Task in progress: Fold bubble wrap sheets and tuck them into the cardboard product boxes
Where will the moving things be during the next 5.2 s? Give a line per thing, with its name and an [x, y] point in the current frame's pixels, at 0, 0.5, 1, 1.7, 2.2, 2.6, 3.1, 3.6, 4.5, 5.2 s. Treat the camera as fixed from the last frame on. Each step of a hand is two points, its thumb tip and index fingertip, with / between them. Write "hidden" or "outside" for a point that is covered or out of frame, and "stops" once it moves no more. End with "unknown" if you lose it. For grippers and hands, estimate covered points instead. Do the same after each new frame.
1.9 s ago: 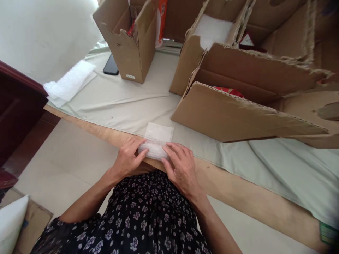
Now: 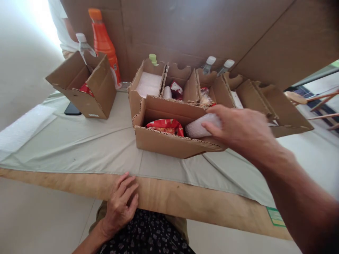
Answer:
bubble wrap sheet: [203, 126] [198, 134] [193, 140] [193, 140] [193, 140] [193, 140] [193, 140] [193, 140] hidden hidden
cardboard box with red snack packets: [175, 131] [175, 131] [175, 131] [170, 146] [121, 139] [125, 138] [103, 122] [111, 104] [112, 90] [112, 90]
labeled cardboard box with snack packets: [85, 87] [85, 87] [85, 87] [85, 87] [85, 87] [85, 87] [85, 87] [85, 87] [84, 85] [96, 154]
left hand: [133, 192]/[139, 185] [134, 193]/[140, 188] [136, 159]/[130, 137] [133, 173]/[122, 151] [89, 138]/[85, 125] [106, 163]/[105, 146] [81, 144]/[88, 145] [107, 129]/[105, 124] [83, 98]/[81, 93] [31, 153]/[18, 131]
right hand: [206, 121]/[211, 113] [187, 132]/[189, 136] [228, 151]/[229, 142] [185, 176]/[190, 181] [142, 197]/[140, 175] [139, 167]/[140, 159] [125, 161]/[127, 140] [132, 147]/[128, 141] [133, 147]/[128, 146] [137, 143]/[135, 141]

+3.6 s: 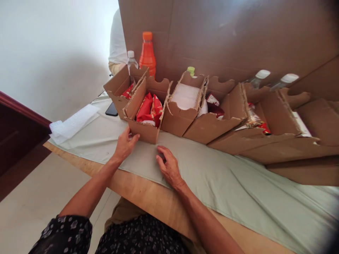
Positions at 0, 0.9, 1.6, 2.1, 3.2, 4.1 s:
cardboard box with red snack packets: [148, 113] [152, 101] stops
labeled cardboard box with snack packets: [125, 87] [127, 94] [126, 156] [132, 155] [197, 145] [197, 145]
bubble wrap sheet: [75, 121] [75, 121] [75, 121] [75, 121] [78, 117] [175, 221]
left hand: [139, 134]/[137, 129] [125, 105]/[125, 101] [111, 153]/[107, 134] [86, 144]/[103, 134] [83, 117]/[78, 115] [168, 229]/[170, 223]
right hand: [158, 156]/[154, 148] [159, 155]/[154, 153] [165, 153]/[162, 150] unknown

